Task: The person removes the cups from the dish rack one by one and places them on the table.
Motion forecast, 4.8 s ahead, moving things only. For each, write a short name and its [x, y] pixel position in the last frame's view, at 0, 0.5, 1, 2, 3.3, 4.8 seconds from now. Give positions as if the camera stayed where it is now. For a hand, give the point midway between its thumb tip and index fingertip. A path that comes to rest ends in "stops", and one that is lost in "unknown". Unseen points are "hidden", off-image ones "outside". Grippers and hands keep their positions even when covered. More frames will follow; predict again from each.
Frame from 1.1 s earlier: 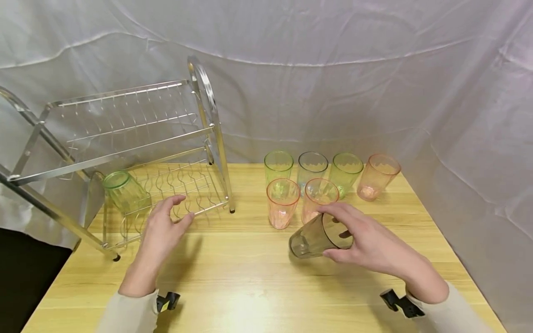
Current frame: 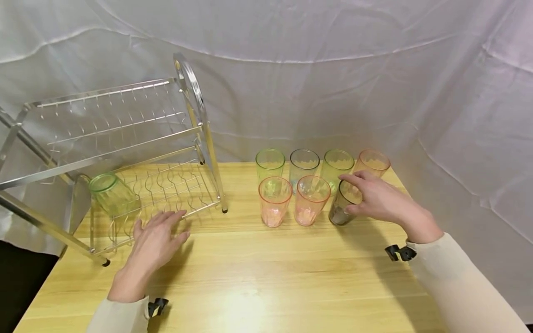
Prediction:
left hand: [188, 221] [189, 222] [189, 221] [189, 222] [167, 192] [117, 187]

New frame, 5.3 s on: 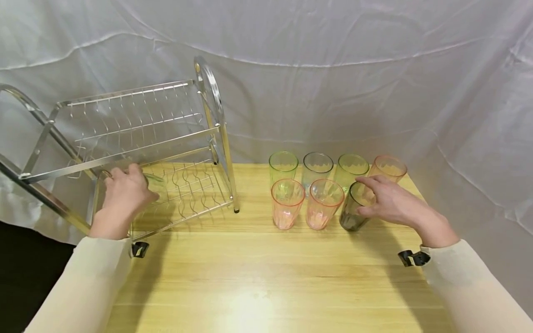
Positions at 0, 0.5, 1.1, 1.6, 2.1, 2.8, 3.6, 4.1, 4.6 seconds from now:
translucent green plastic cup: [144, 189] [166, 192] [219, 220] [255, 240] [275, 246] [279, 247] [310, 239] [351, 246] [394, 227]
left hand: [148, 184] [167, 189] [219, 217] [253, 238] [272, 244] [275, 243] [214, 210] [207, 216] unknown
right hand: [357, 194] [360, 188] [341, 194] [301, 223] [284, 247] [285, 248] [313, 237] [345, 241] [391, 220]

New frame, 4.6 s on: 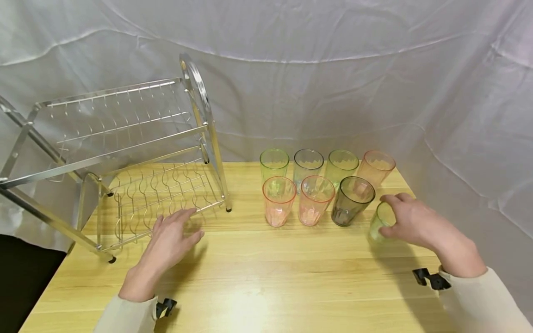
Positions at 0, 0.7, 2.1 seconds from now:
translucent green plastic cup: [384, 221] [383, 211] [381, 209]
right hand: [381, 214] [380, 201] [381, 202]

